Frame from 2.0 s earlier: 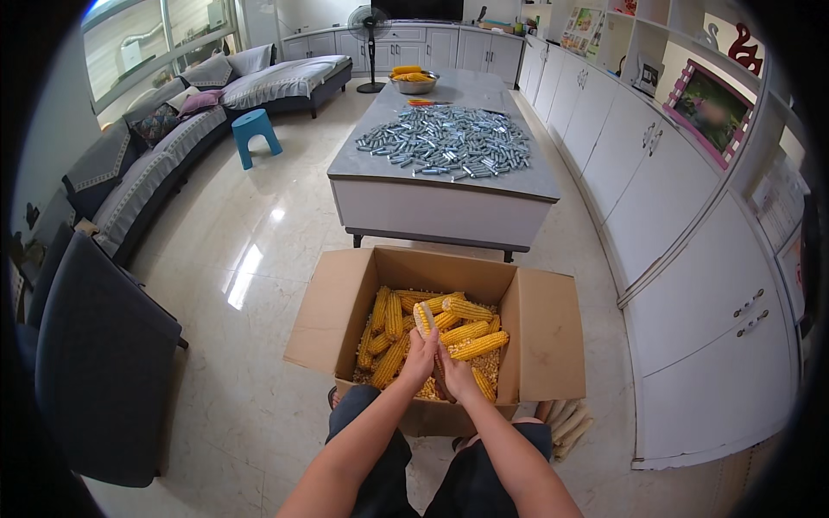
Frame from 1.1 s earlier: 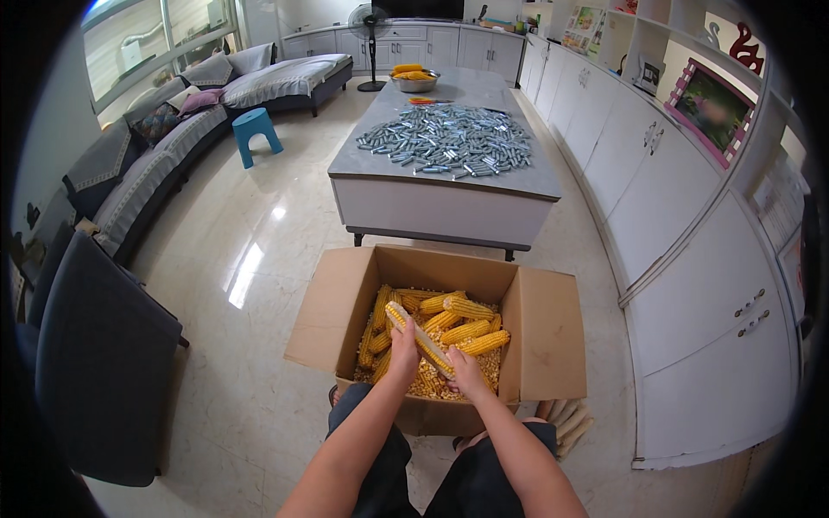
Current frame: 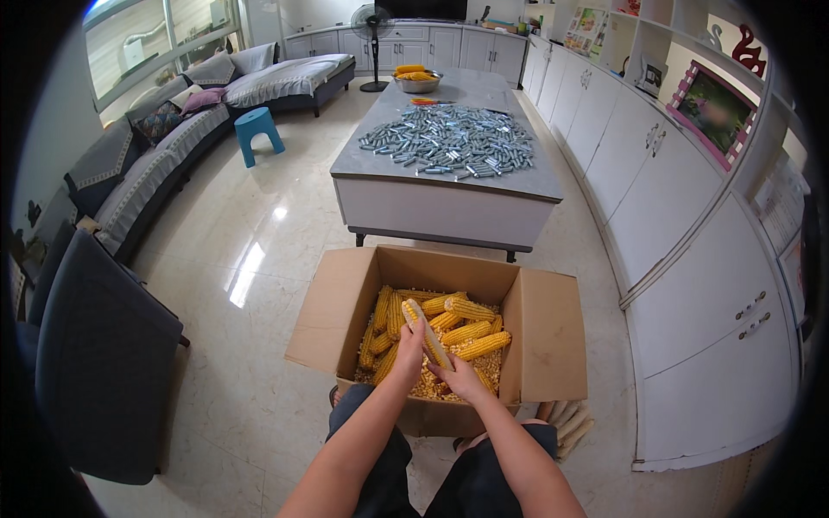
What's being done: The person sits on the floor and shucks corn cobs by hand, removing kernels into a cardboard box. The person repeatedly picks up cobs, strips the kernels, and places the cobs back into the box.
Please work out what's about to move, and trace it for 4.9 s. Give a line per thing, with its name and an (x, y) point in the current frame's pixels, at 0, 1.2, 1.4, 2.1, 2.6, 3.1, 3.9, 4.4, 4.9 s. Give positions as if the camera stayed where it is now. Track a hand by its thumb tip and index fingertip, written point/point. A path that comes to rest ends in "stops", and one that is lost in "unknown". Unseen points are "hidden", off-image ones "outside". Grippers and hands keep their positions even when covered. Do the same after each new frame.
corn cob stripped to a pale core: (427, 338) (421, 356) (425, 353) (426, 350) (426, 347) (424, 347) (432, 352) (407, 323) (409, 320)
left hand: (418, 321)/(421, 322) (401, 309)/(405, 319) (408, 311)/(411, 315) (415, 316)/(412, 317) (430, 321)/(418, 320) (417, 312)/(418, 319) (436, 318)/(427, 316) (400, 296)/(395, 298) (396, 289)/(390, 292)
right hand: (430, 365)/(434, 362) (429, 384)/(434, 383) (431, 381)/(435, 382) (432, 377)/(437, 381) (429, 372)/(431, 375) (436, 356)/(439, 363) (447, 329)/(429, 353) (425, 327)/(422, 336) (436, 309)/(421, 321)

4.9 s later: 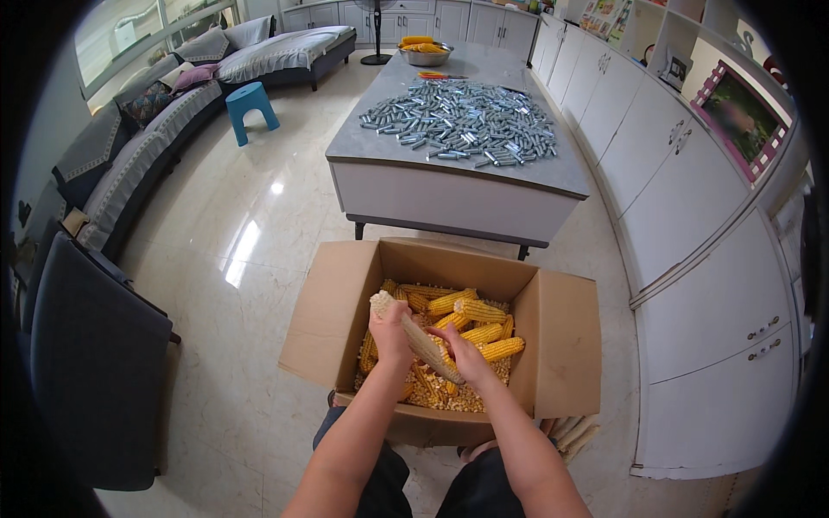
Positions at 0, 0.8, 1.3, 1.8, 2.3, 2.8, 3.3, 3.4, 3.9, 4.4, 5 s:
corn cob stripped to a pale core: (417, 338) (409, 336) (406, 333) (402, 333) (406, 314) (411, 309) (415, 312) (413, 312) (421, 317) (426, 314) (628, 326)
left hand: (402, 303)/(396, 306) (384, 299)/(381, 304) (373, 299)/(372, 305) (367, 298)/(369, 303) (386, 292)/(385, 292) (404, 300)/(392, 287) (407, 303)/(397, 288) (401, 301)/(393, 288) (415, 308)/(405, 289) (426, 307)/(416, 293) (415, 312)/(410, 307)
right hand: (449, 325)/(430, 336) (444, 343)/(434, 358) (457, 334)/(434, 337) (448, 340)/(433, 341) (448, 339)/(453, 323) (458, 330)/(456, 324) (475, 321)/(461, 328) (474, 321)/(459, 325) (465, 329)/(458, 335) (446, 344)/(453, 324) (615, 350)/(604, 354)

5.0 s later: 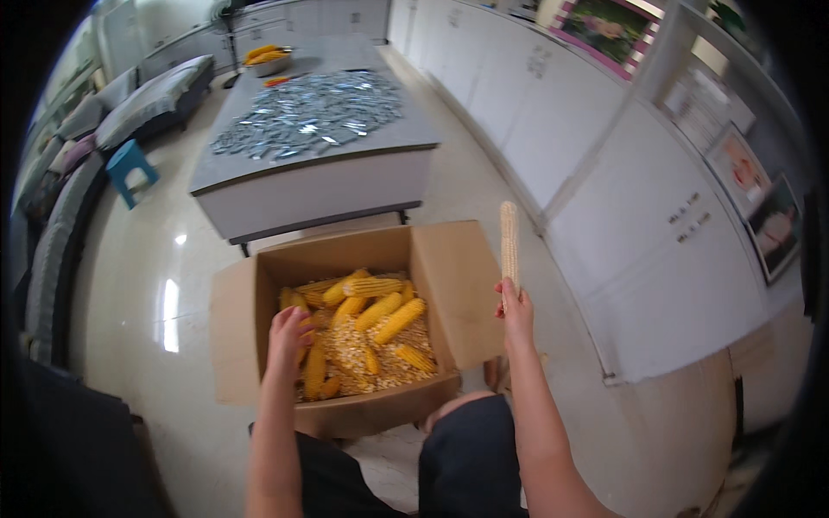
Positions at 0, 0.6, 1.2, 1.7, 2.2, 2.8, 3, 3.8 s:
corn cob stripped to a pale core: (509, 253) (517, 367) (512, 369) hidden hidden hidden hidden hidden
large yellow corn cob: (399, 320) (399, 320) (399, 320) (394, 323) (400, 332) (350, 313) (327, 329) (306, 315)
left hand: (297, 309)/(295, 307) (303, 331)/(299, 327) (308, 328)/(297, 320) (306, 329)/(293, 321) (302, 326)/(290, 316) (314, 325)/(306, 328) (296, 307)/(300, 300) (272, 302)/(275, 296)
right hand: (509, 280)/(500, 287) (512, 378)/(520, 376) (537, 338)/(544, 331) (415, 316)/(413, 300) (424, 326)/(425, 318) (386, 319)/(383, 328) (366, 342)/(362, 332) (368, 286)/(352, 292)

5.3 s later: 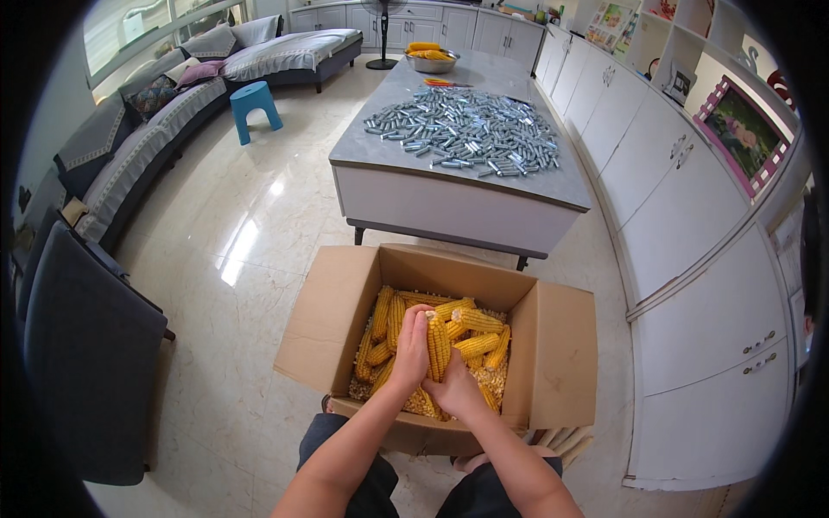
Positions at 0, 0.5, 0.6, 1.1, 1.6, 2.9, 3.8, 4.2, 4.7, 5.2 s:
large yellow corn cob: (439, 359) (443, 361) (444, 362) (441, 368) (448, 365) (440, 376) (457, 364) (459, 370) (455, 371) (450, 370)
left hand: (421, 315)/(433, 312) (435, 316)/(438, 313) (435, 319)/(435, 315) (425, 317)/(430, 321) (431, 314)/(445, 307) (429, 318)/(435, 323) (450, 355)/(455, 359) stops
right hand: (424, 379)/(447, 352) (435, 378)/(453, 353) (434, 380)/(451, 355) (427, 388)/(454, 363) (439, 376)/(456, 354) (425, 385)/(449, 369) (489, 326)/(485, 314) (497, 330)/(487, 319) (493, 328)/(482, 319) (489, 327)/(480, 321)

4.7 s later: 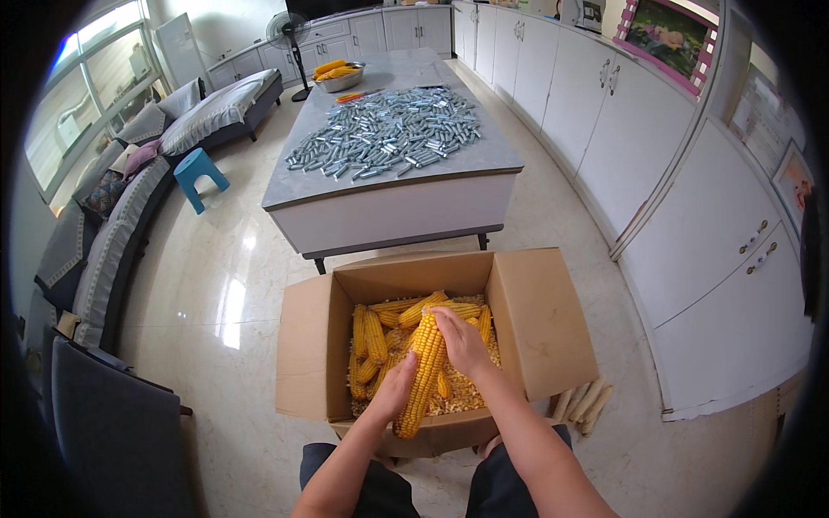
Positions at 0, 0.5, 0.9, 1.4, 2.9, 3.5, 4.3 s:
left hand: (410, 354)/(428, 363) (407, 353)/(424, 363) (399, 348)/(428, 368) (394, 345)/(430, 368) (398, 347)/(431, 373) (408, 353)/(432, 382) (394, 344)/(428, 365)

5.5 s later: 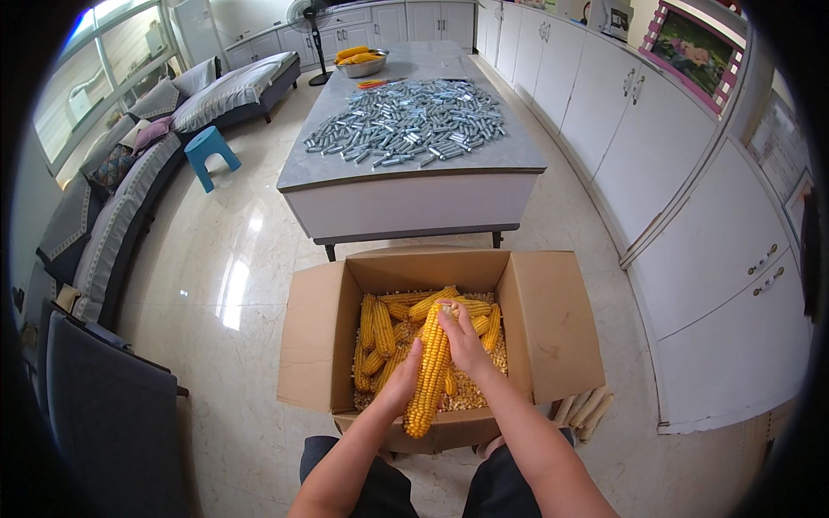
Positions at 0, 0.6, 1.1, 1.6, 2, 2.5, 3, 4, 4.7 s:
large yellow corn cob: (430, 368) (429, 367) (428, 368) (426, 368) (422, 368) (423, 369) (422, 369) (415, 384) (463, 373)
left hand: (414, 343)/(436, 362) (415, 342)/(437, 365) (416, 342)/(436, 364) (420, 344)/(429, 354) (412, 344)/(432, 368) (416, 344)/(433, 367) (412, 341)/(432, 370) (401, 354)/(428, 374) (424, 344)/(425, 351)
right hand: (446, 312)/(438, 308) (444, 313)/(438, 306) (445, 317)/(437, 305) (446, 315)/(437, 306) (447, 317)/(436, 308) (443, 321)/(436, 309) (441, 320)/(434, 311) (434, 336)/(426, 329) (445, 374)/(460, 353)

